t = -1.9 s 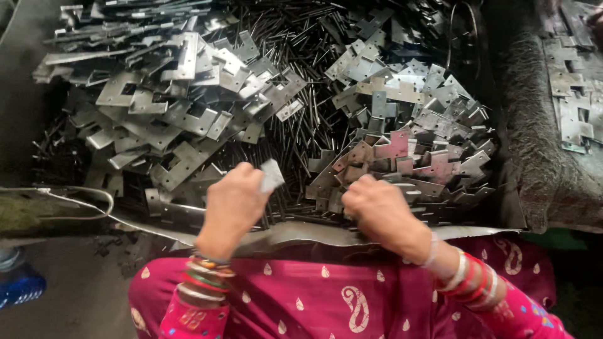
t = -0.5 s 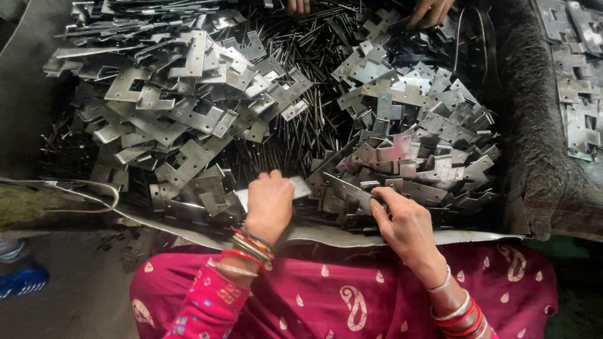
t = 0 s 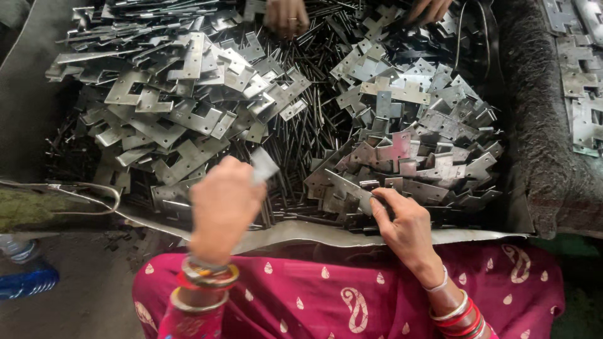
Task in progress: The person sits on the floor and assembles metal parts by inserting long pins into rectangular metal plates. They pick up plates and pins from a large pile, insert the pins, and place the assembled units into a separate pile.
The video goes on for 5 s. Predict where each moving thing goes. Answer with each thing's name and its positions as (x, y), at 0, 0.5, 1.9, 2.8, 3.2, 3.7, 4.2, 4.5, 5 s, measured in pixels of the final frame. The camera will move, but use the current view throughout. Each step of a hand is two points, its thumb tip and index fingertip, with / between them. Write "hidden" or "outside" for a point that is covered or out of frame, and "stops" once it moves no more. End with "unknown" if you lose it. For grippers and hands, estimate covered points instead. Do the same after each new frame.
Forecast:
three-tab steel hinge plate: (259, 168) (275, 187) (336, 194) outside hidden hidden hidden hidden hidden
two-tab steel hinge plate: (351, 190) (353, 171) (354, 192) outside hidden hidden hidden hidden hidden
three-tab steel hinge plate: hidden hidden (189, 141) (184, 169) (224, 159) (238, 157) (301, 185) (296, 187) (222, 168)
two-tab steel hinge plate: hidden hidden hidden hidden hidden (368, 188) (402, 166) (358, 185) (358, 178)
long steel hinge pin: hidden (282, 174) (357, 176) hidden hidden hidden hidden hidden hidden
left hand: (258, 187)/(248, 183) (285, 161)/(296, 157) (175, 176)/(177, 161) (194, 128)/(194, 129) (204, 142)/(227, 138) (261, 169)/(258, 169) (305, 194)/(300, 187) (300, 196)/(295, 192) (235, 144)/(238, 141)
right hand: (374, 201)/(376, 190) (376, 194)/(374, 182) (360, 202)/(354, 190) outside outside (356, 214)/(359, 214) (420, 182)/(431, 167) (381, 196)/(383, 181) (387, 188)/(382, 180)

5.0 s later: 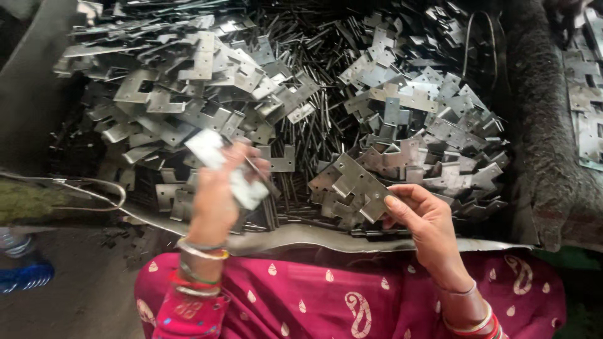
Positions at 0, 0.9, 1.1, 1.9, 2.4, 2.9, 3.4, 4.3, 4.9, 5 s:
three-tab steel hinge plate: (226, 169) (314, 206) (311, 204) outside outside hidden hidden hidden hidden hidden
two-tab steel hinge plate: (363, 186) (329, 201) (327, 198) outside outside hidden hidden hidden hidden hidden
three-tab steel hinge plate: (221, 161) (221, 161) (225, 152) (202, 161) (230, 169) (303, 156) (285, 179) (313, 204) (289, 200) (278, 184)
two-tab steel hinge plate: hidden hidden hidden hidden hidden hidden hidden hidden (381, 195) (378, 180)
long steel hinge pin: (258, 173) (330, 194) (331, 196) hidden hidden hidden hidden hidden hidden hidden
left hand: (241, 147)/(244, 143) (294, 163)/(276, 154) (245, 166)/(216, 145) (167, 143)/(193, 135) (197, 147)/(216, 155) (288, 165)/(299, 178) (289, 194)/(279, 184) (299, 211)/(301, 210) (282, 219)/(281, 212) (279, 207)/(276, 200)
right hand: (391, 198)/(386, 190) (340, 215)/(334, 196) (340, 214)/(336, 197) outside outside (424, 210)/(428, 189) (395, 197)/(399, 192) (388, 199)/(396, 169) (387, 206)/(391, 199) (399, 199)/(403, 193)

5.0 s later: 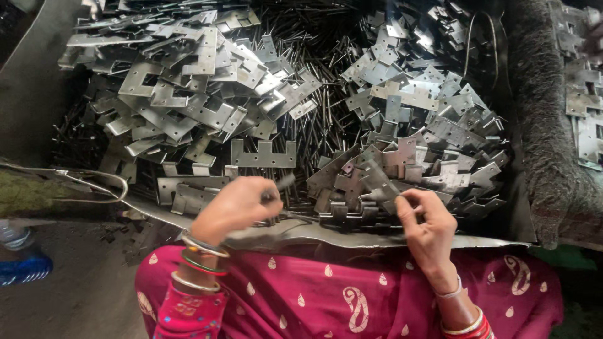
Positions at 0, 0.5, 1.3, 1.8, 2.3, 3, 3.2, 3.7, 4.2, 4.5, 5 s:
three-tab steel hinge plate: (278, 186) (288, 161) (304, 184) (253, 152) (293, 183) (327, 201) (326, 193) (343, 190) outside outside hidden
two-tab steel hinge plate: (379, 181) (386, 189) (384, 188) (392, 187) (304, 189) (340, 193) (341, 189) (358, 190) outside outside hidden
long steel hinge pin: hidden (302, 190) (284, 194) (272, 196) (305, 193) (343, 189) (348, 189) (362, 188) hidden hidden hidden
left hand: (279, 207)/(276, 201) (304, 180)/(305, 171) (296, 194)/(296, 187) (279, 166)/(285, 170) (285, 162)/(310, 164) (267, 168)/(251, 162) (232, 173)/(233, 169) (185, 139)/(203, 132) (210, 136)/(239, 143) (204, 137)/(229, 142) (207, 136)/(228, 137)
right hand: (399, 199)/(403, 193) (404, 199)/(408, 195) (401, 203)/(405, 199) (411, 196)/(410, 194) (312, 217)/(320, 197) (350, 206)/(350, 188) (351, 208)/(351, 189) (366, 204)/(363, 186) outside outside outside

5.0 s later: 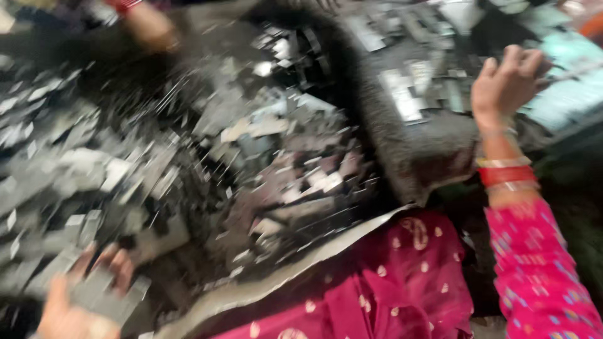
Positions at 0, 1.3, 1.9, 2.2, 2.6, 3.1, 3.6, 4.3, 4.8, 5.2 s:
three-tab steel hinge plate: (99, 290) (178, 279) (69, 318) (159, 279) (203, 290) (224, 263) (236, 234) (471, 104) (414, 95) hidden
two-tab steel hinge plate: hidden hidden (272, 220) (242, 232) (204, 281) (233, 248) (249, 224) (484, 98) (426, 89) hidden
three-tab steel hinge plate: (155, 240) (155, 240) (155, 240) (155, 240) (155, 240) (155, 240) (162, 260) (45, 266) (78, 301) (109, 301)
long steel hinge pin: hidden hidden hidden (149, 265) (206, 271) (234, 244) hidden hidden hidden hidden
left hand: (58, 270)/(91, 253) (177, 288)/(177, 278) (55, 286)/(69, 280) (155, 262)/(161, 244) (162, 266)/(198, 248) (174, 252)/(176, 250) (171, 261)/(166, 255) (33, 302)/(25, 283) (25, 319)/(52, 287) (40, 301)/(71, 289)
right hand: (492, 66)/(503, 58) (261, 230)/(260, 197) (265, 249)/(261, 232) (251, 233)/(247, 228) (183, 263)/(190, 250) (245, 261)/(239, 249) (260, 232)/(256, 219) (483, 106)/(482, 104) (427, 92)/(429, 92) (374, 123)/(387, 110)

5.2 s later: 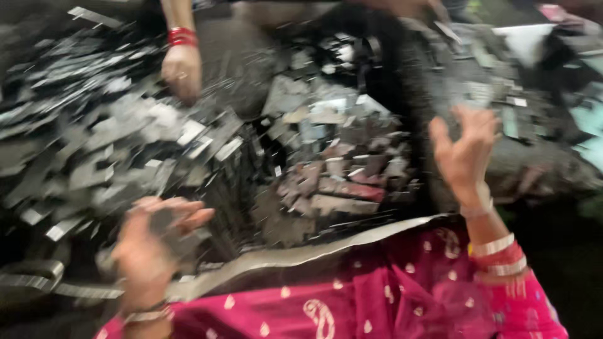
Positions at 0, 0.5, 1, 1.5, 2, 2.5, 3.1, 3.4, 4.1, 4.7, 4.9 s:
three-tab steel hinge plate: (171, 231) (159, 212) (217, 237) (137, 224) (138, 221) (222, 227) (249, 220) (248, 221) (457, 94) hidden hidden
two-tab steel hinge plate: hidden hidden (273, 197) (249, 215) (276, 189) (225, 227) (263, 209) (261, 210) (469, 88) hidden hidden
three-tab steel hinge plate: (149, 266) (149, 266) (149, 266) (149, 266) (149, 266) (149, 266) (149, 266) (173, 238) (81, 254) (218, 233) (115, 243)
long steel hinge pin: hidden hidden hidden (191, 232) (174, 225) (221, 214) (266, 204) hidden hidden hidden hidden
left hand: (137, 207)/(158, 205) (184, 210)/(182, 210) (225, 244)/(231, 235) (162, 209)/(173, 211) (125, 205)/(148, 197) (196, 208)/(227, 198) (205, 229)/(197, 222) (191, 244)/(181, 232) (91, 233)/(102, 224) (200, 209)/(233, 219) (107, 232)/(135, 227)
right hand: (436, 120)/(451, 110) (265, 227)/(276, 216) (266, 204)/(273, 192) (258, 220)/(261, 209) (285, 194)/(288, 170) (232, 230)/(228, 212) (277, 222)/(269, 207) (272, 224)/(268, 209) (472, 101)/(475, 92) (293, 223)/(295, 207) (284, 225)/(288, 225)

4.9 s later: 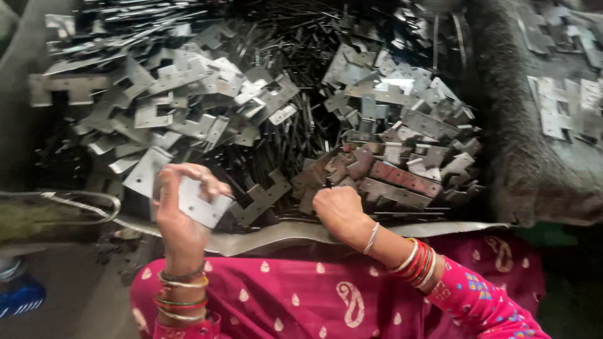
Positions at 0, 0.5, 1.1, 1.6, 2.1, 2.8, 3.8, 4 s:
three-tab steel hinge plate: (179, 186) (226, 183) (215, 190) (171, 197) (259, 211) (334, 170) hidden hidden
two-tab steel hinge plate: (329, 186) (339, 178) (318, 197) (325, 172) (289, 201) (336, 170) hidden hidden
three-tab steel hinge plate: (261, 198) (261, 198) (261, 198) (261, 198) (261, 198) (261, 198) (215, 173) (241, 169)
long steel hinge pin: hidden hidden hidden (210, 171) (291, 196) (342, 167) hidden hidden
left hand: (174, 175)/(198, 176) (241, 184)/(246, 174) (229, 195)/(230, 187) (207, 163)/(222, 166) (258, 172)/(290, 169) (281, 201)/(265, 183) (201, 166)/(221, 156) (225, 159)/(251, 162)
right hand: (325, 206)/(328, 206) (355, 177)/(352, 168) (327, 205)/(323, 193) (334, 183)/(337, 177) (303, 187)/(305, 171) (347, 180)/(341, 173) outside (580, 79)/(589, 71)

